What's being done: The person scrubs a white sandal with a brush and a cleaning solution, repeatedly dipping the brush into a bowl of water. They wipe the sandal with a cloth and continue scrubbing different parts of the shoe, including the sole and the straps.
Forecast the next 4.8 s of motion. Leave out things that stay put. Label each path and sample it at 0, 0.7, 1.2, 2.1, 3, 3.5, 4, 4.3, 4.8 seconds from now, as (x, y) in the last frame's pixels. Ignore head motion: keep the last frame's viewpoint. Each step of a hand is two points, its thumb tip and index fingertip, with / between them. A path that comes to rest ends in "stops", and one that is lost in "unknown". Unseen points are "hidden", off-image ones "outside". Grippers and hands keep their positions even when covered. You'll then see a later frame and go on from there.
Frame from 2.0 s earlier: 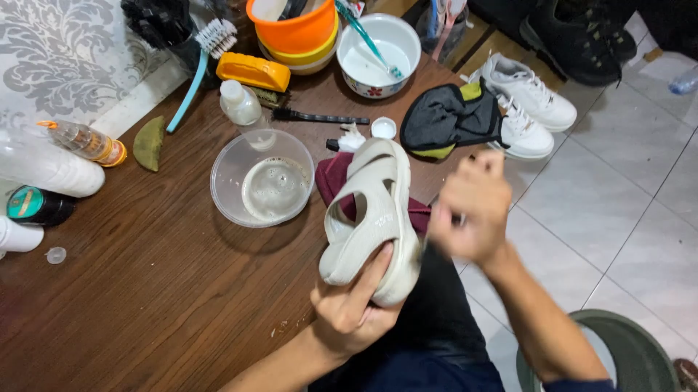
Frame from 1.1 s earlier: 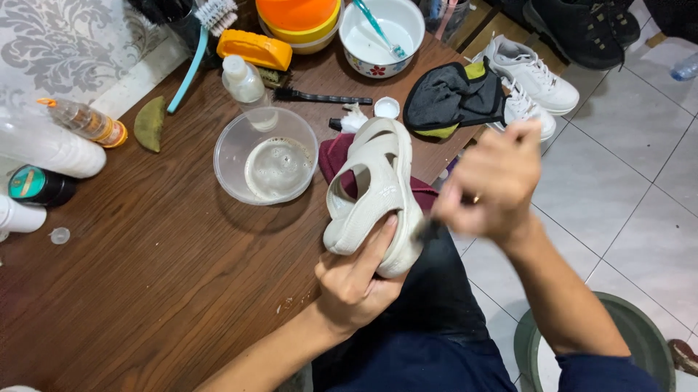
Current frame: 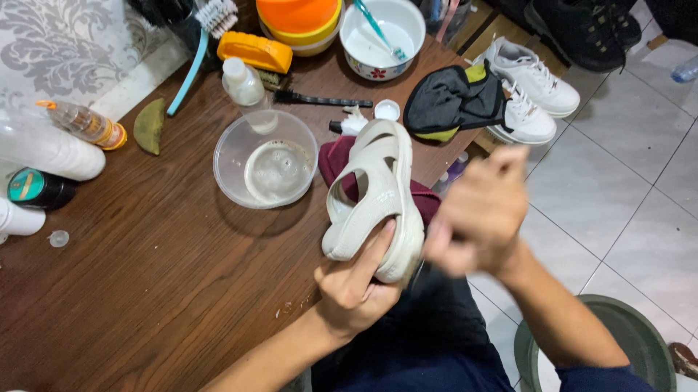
white strap sandal: (375, 203) (341, 215) (348, 229) (348, 230) (345, 216) (345, 215) (317, 222) (277, 227) (106, 254)
small black scrub brush: (428, 250) (414, 177) (444, 196) (464, 266) (456, 310) (451, 268) (412, 196) (360, 164) (301, 152)
maroon cloth: (339, 161) (394, 202) (387, 175) (385, 206) (394, 206) (400, 197) (376, 177) (381, 193) (263, 215)
clear plastic bowl: (265, 159) (265, 159) (265, 159) (265, 159) (265, 159) (265, 159) (265, 159) (265, 159) (153, 148)
left hand: (392, 250)/(389, 225) (366, 254)/(355, 221) (374, 261)/(367, 221) (378, 274)/(370, 232) (396, 257)/(380, 226) (386, 245)/(364, 213) (349, 256)/(327, 223) (308, 254)/(289, 231) (178, 258)/(107, 258)
right hand: (450, 222)/(463, 236) (406, 184)/(401, 180) (411, 202)/(401, 194) (417, 225)/(401, 223) (409, 266)/(387, 249) (425, 236)/(404, 223) (391, 178)/(381, 168) (340, 163)/(338, 152) (274, 156)/(280, 146)

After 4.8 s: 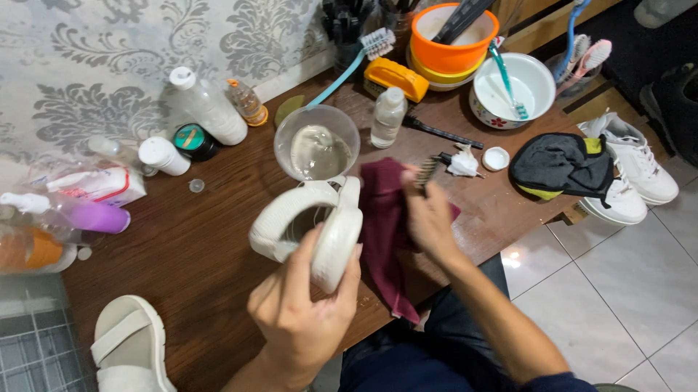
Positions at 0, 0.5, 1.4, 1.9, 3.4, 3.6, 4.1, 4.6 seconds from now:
white strap sandal: (314, 226) (271, 219) (281, 202) (237, 184) (320, 189) (341, 189) (389, 211) (400, 205)
small black scrub brush: (425, 177) (379, 163) (335, 146) (343, 140) (378, 123) (425, 124) (458, 188) (460, 173)
maroon cloth: (389, 223) (446, 235) stops
left hand: (357, 244)/(318, 230) (320, 226)/(280, 209) (316, 231)/(276, 212) (283, 200)/(221, 175) (367, 208)/(335, 193) (387, 205)/(361, 181) (441, 208)/(427, 194) (437, 209)/(429, 189)
right hand: (409, 176)/(401, 166) (393, 176)/(379, 159) (353, 139)/(344, 136) (370, 144)/(362, 138) (393, 136)/(381, 120) (440, 119)/(419, 145) (462, 154)/(488, 167) (453, 144)/(486, 147)

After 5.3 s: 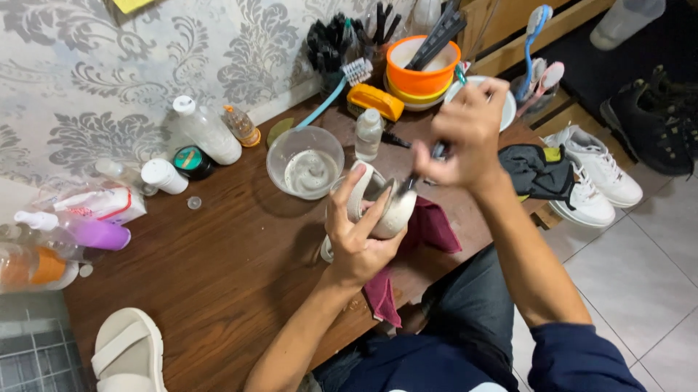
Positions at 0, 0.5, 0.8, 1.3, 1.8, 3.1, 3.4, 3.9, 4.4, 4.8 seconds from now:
small black scrub brush: (419, 172) (411, 179) (415, 169) (410, 170) (409, 167) (414, 162) (414, 187) (410, 191) (417, 194) (421, 183)
right hand: (414, 142)/(443, 142) (408, 153)/(432, 152) (409, 144)/(438, 142) (405, 147)/(430, 145) (405, 140)/(430, 139) (417, 131)/(437, 138) (417, 156)/(435, 163) (408, 159)/(430, 158) (417, 160)/(439, 160) (433, 150)/(448, 163)

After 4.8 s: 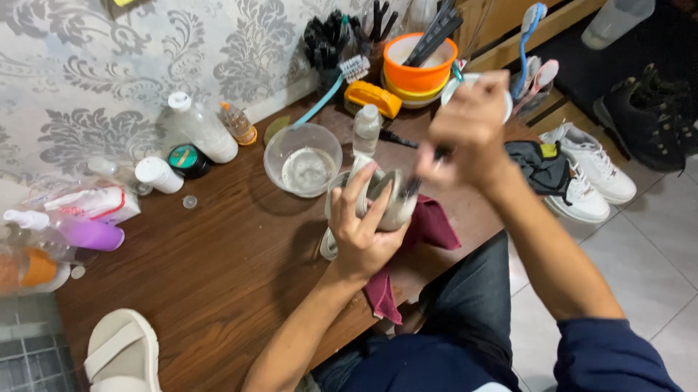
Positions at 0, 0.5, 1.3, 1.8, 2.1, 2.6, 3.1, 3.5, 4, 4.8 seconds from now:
small black scrub brush: (421, 174) (419, 185) (423, 176) (422, 187) (437, 172) (442, 190) (443, 190) (421, 223) (432, 194) (430, 204)
left hand: (405, 196)/(394, 185) (412, 198)/(397, 186) (408, 198)/(402, 182) (412, 196)/(404, 178) (414, 197)/(404, 185) (413, 197)/(406, 180) (417, 199)/(405, 181) (415, 197)/(401, 180) (409, 198)/(399, 177) (422, 207)/(408, 184)
right hand: (433, 141)/(449, 154) (432, 150)/(443, 159) (428, 141)/(447, 144) (420, 164)/(443, 162) (452, 141)/(465, 148) (448, 159)/(468, 163) (452, 159)/(469, 165) (429, 190)/(450, 193) (445, 154)/(461, 161) (429, 173)/(450, 181)

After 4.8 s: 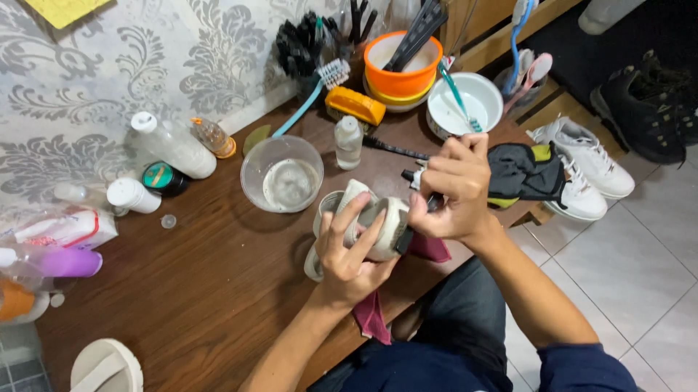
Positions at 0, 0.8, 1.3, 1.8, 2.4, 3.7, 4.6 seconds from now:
small black scrub brush: (412, 229) (404, 244) (405, 237) (400, 237) (412, 221) (413, 206) (411, 222)
right hand: (409, 196)/(433, 203) (403, 212)/(427, 217) (408, 206)/(434, 207) (400, 206)/(425, 202) (412, 193)/(437, 191) (414, 176)/(437, 178) (416, 186)/(444, 192)

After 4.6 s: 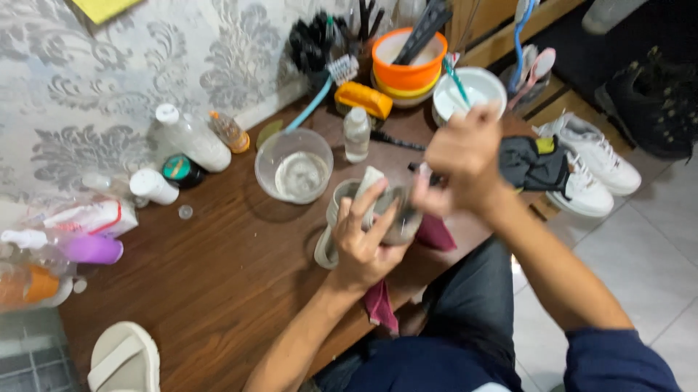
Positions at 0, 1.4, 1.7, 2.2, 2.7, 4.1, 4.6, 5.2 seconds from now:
white strap sandal: (371, 215) (370, 217) (373, 214) (377, 209) (374, 234) (374, 240) (370, 240) (377, 238)
small black scrub brush: (417, 205) (420, 209) (424, 193) (428, 186) (419, 200) (414, 210) (408, 219) (426, 189)
left hand: (410, 218)/(401, 200) (406, 220)/(397, 202) (406, 213)/(399, 196) (400, 226)/(398, 184) (400, 241)/(396, 206) (402, 243)/(397, 198) (400, 241)/(391, 194) (401, 249)/(394, 205)
right hand: (421, 171)/(447, 176) (422, 175)/(445, 177) (432, 162)/(453, 167) (439, 158)/(457, 166) (422, 177)/(443, 183) (421, 186)/(439, 186) (415, 193)/(431, 194) (432, 169)/(449, 172)

